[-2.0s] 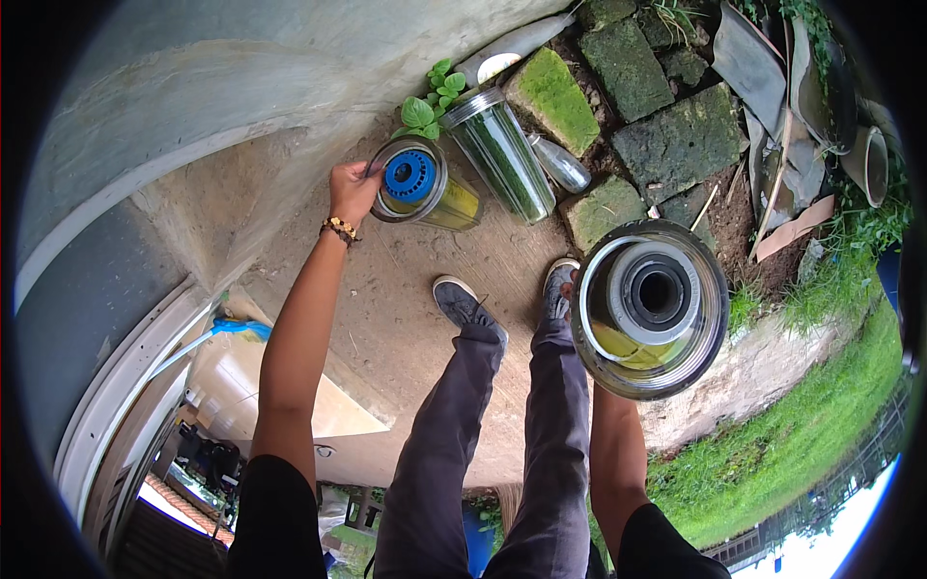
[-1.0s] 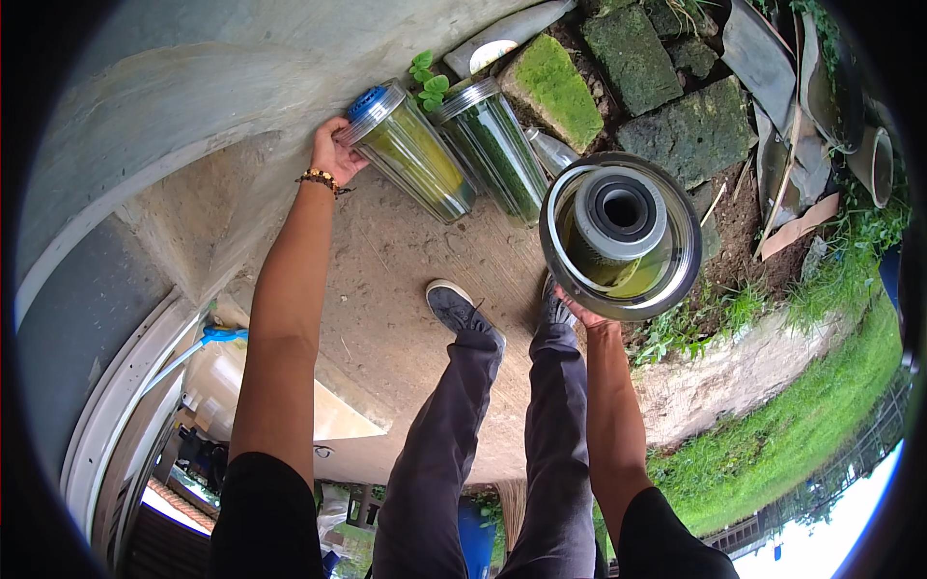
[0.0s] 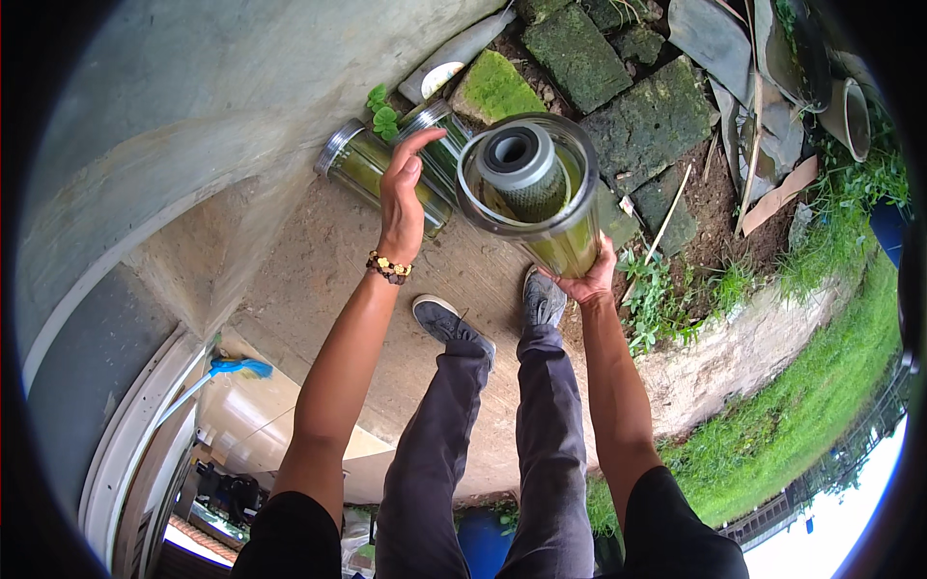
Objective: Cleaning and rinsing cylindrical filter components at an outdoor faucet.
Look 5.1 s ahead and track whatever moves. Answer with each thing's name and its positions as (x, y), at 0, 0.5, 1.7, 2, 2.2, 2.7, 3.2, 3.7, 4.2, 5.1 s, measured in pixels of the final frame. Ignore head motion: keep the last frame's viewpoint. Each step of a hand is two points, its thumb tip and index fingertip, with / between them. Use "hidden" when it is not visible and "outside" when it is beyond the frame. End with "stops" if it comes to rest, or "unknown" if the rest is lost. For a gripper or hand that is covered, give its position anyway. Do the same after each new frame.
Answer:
clear algae-stained filter housing: (543, 203) (507, 126) (530, 116) (545, 129) (558, 134) (577, 144) (572, 194) (568, 191) (562, 140) (549, 116)
dark mesh filter cartridge with grey cap: (524, 171) (507, 124) (538, 113) (549, 123) (552, 121) (569, 137) (567, 201) (560, 224) (559, 136) (531, 114)
white rubber O-ring: hidden hidden hidden hidden hidden hidden hidden hidden (459, 223) (354, 401)
left hand: (413, 152)/(431, 130) (444, 83)/(459, 86) (493, 63)/(493, 57) (507, 86)/(499, 80) (534, 107)/(516, 97) (585, 155)/(561, 141) (584, 193)/(551, 175) (546, 193)/(533, 196) (440, 235)/(435, 223) (346, 414)/(350, 412)
right hand: (603, 228)/(565, 218) (587, 151)/(561, 148) (607, 175)/(600, 181) (629, 231)/(625, 231) (622, 195)/(631, 185) (613, 123)/(609, 102) (605, 185)/(604, 157) (586, 199)/(584, 172) (601, 129)/(604, 114) (510, 82)/(541, 73)

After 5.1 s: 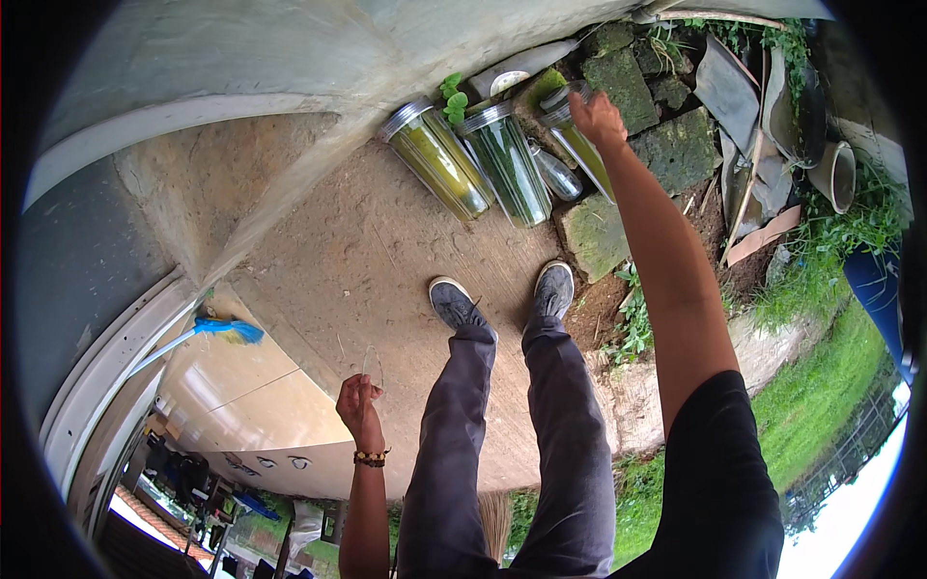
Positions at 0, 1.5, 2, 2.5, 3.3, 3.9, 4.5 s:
clear algae-stained filter housing: (579, 140) (727, 148) stops

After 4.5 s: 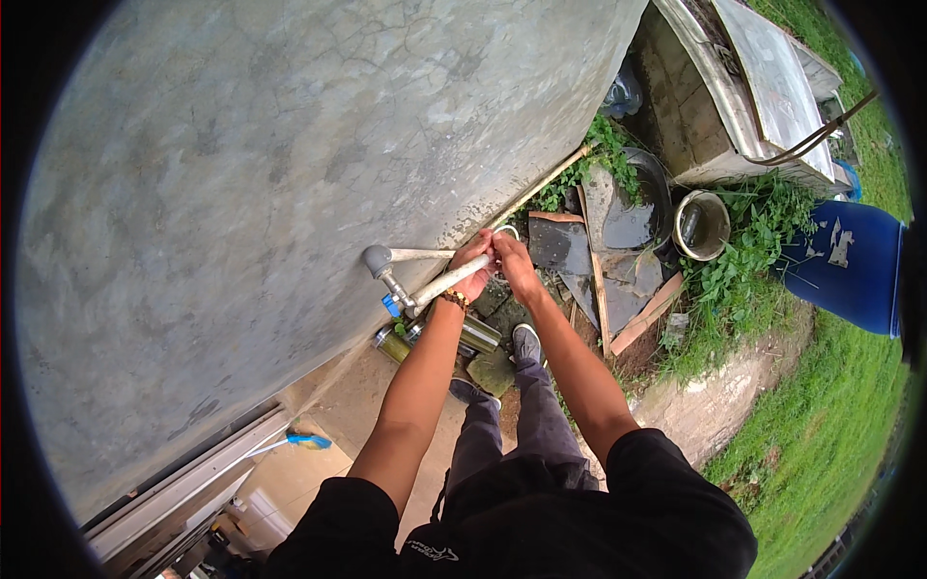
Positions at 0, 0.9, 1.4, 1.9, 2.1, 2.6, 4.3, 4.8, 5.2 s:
white rubber O-ring: (504, 240) (482, 260) (509, 259) (514, 283) (497, 256) (490, 257) (502, 245) (505, 214) (510, 220)
left hand: (488, 234)/(494, 234) (458, 245)/(463, 265) (497, 240)/(501, 251) (490, 237)/(493, 252) (458, 231)/(464, 247) (463, 234)/(468, 246) (484, 213)/(483, 231) (490, 197)/(491, 211) (494, 231)/(502, 236)
right hand: (498, 231)/(484, 234) (500, 233)/(512, 250) (514, 243)/(521, 234) (506, 239)/(511, 258) (526, 227)/(527, 250) (499, 239)/(515, 262) (498, 259)/(503, 255) (504, 229)/(507, 231) (513, 223)/(519, 206)

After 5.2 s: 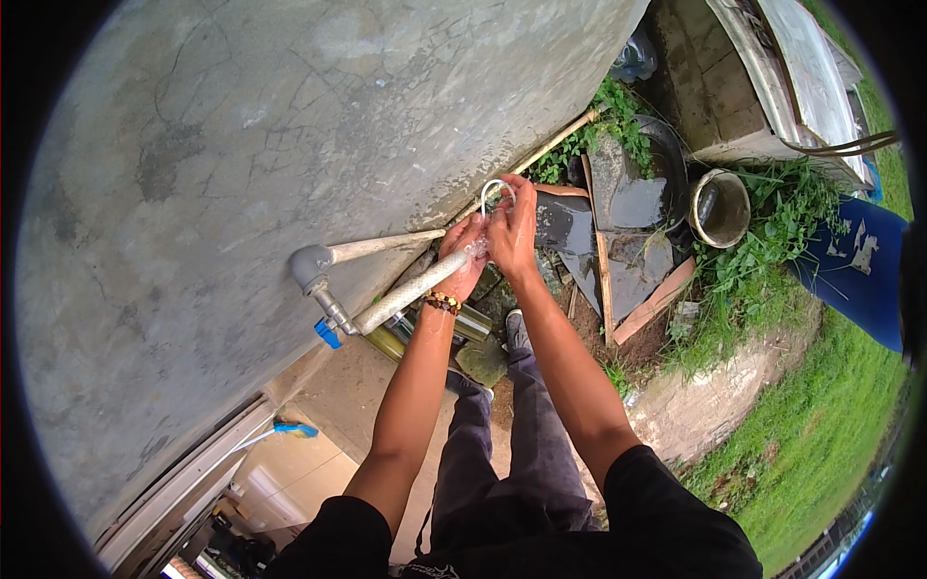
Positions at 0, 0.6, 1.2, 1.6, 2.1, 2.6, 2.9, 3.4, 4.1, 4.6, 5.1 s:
white rubber O-ring: (497, 200) (495, 238) (498, 255) (522, 265) (430, 346) (358, 450) (356, 490) (364, 496) (372, 486) stops
left hand: (476, 215)/(487, 220) (494, 270)/(491, 272) (475, 262)/(478, 252) (503, 254)/(505, 250) (410, 360)/(405, 359) (355, 463)/(351, 461) (361, 496)/(362, 495) (368, 503)/(372, 503) (389, 467)/(389, 464) (435, 423)/(436, 417) (452, 445)/(455, 440)
right hand: (500, 204)/(509, 182) (510, 204)/(503, 222) (530, 231)/(534, 265) (545, 257)/(544, 254) (435, 337)/(441, 333) (365, 436)/(369, 431) (404, 436)/(404, 432) (398, 441)/(398, 438) (443, 408)/(446, 404) (464, 329)/(468, 318) (430, 296)/(434, 277)

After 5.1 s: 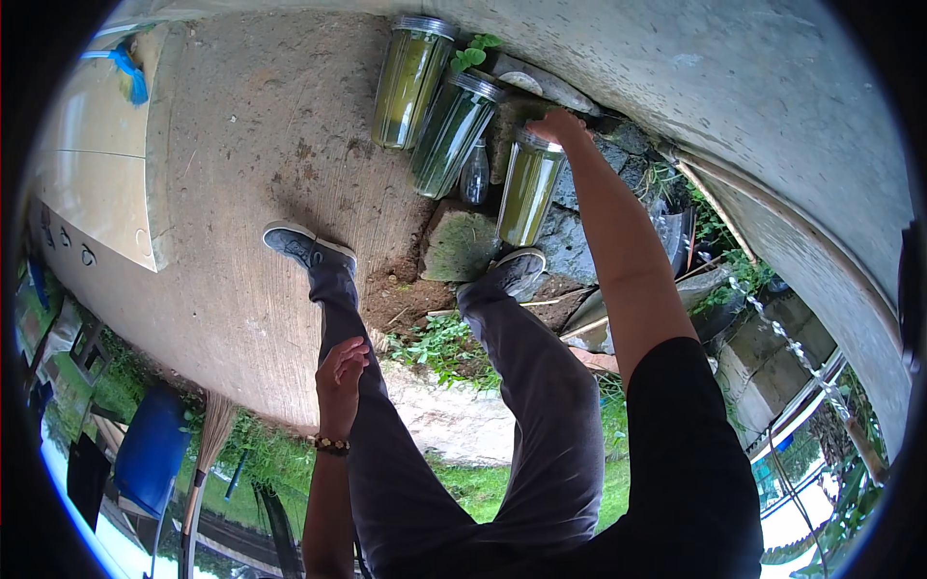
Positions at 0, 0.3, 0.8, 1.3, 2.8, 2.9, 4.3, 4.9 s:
clear algae-stained filter housing: (529, 190) (525, 201) (528, 216) (524, 206) stops
dark mesh filter cartridge with grey cap: (530, 182) (530, 188) (546, 213) (549, 185) hidden hidden (797, 360) (806, 373)
left hand: (359, 356)/(359, 340) (380, 371)/(379, 353) (305, 355)/(309, 329) (231, 359)/(235, 337) unknown
right hand: (527, 131)/(547, 122) (528, 163)/(549, 151) (542, 225)/(563, 209) (561, 189)/(588, 178) unknown

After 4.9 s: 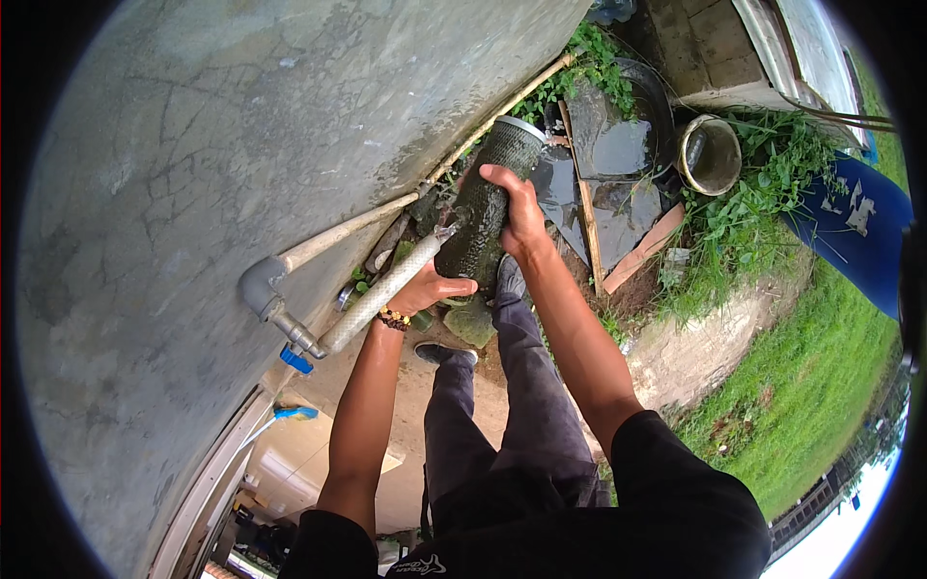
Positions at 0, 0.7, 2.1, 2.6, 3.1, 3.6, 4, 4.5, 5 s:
dark mesh filter cartridge with grey cap: (487, 207) (507, 229) (503, 227) (504, 184) (510, 196) (543, 166) (531, 177) (495, 177) (494, 203)
left hand: (477, 285)/(473, 238) (489, 313)/(501, 278) (456, 314)/(515, 293) (490, 227)/(470, 204) (465, 236)/(524, 237) (489, 180)/(476, 158) (467, 190)/(529, 205) (501, 240)/(497, 191) (491, 261)/(492, 227)
right hand: (484, 173)/(476, 172) (539, 186)/(499, 163) (559, 187)/(493, 160) (467, 177)/(484, 170) (544, 153)/(509, 125) (578, 130)/(572, 131) (575, 131)/(538, 111) (499, 201)/(505, 191) (520, 183)/(519, 173)

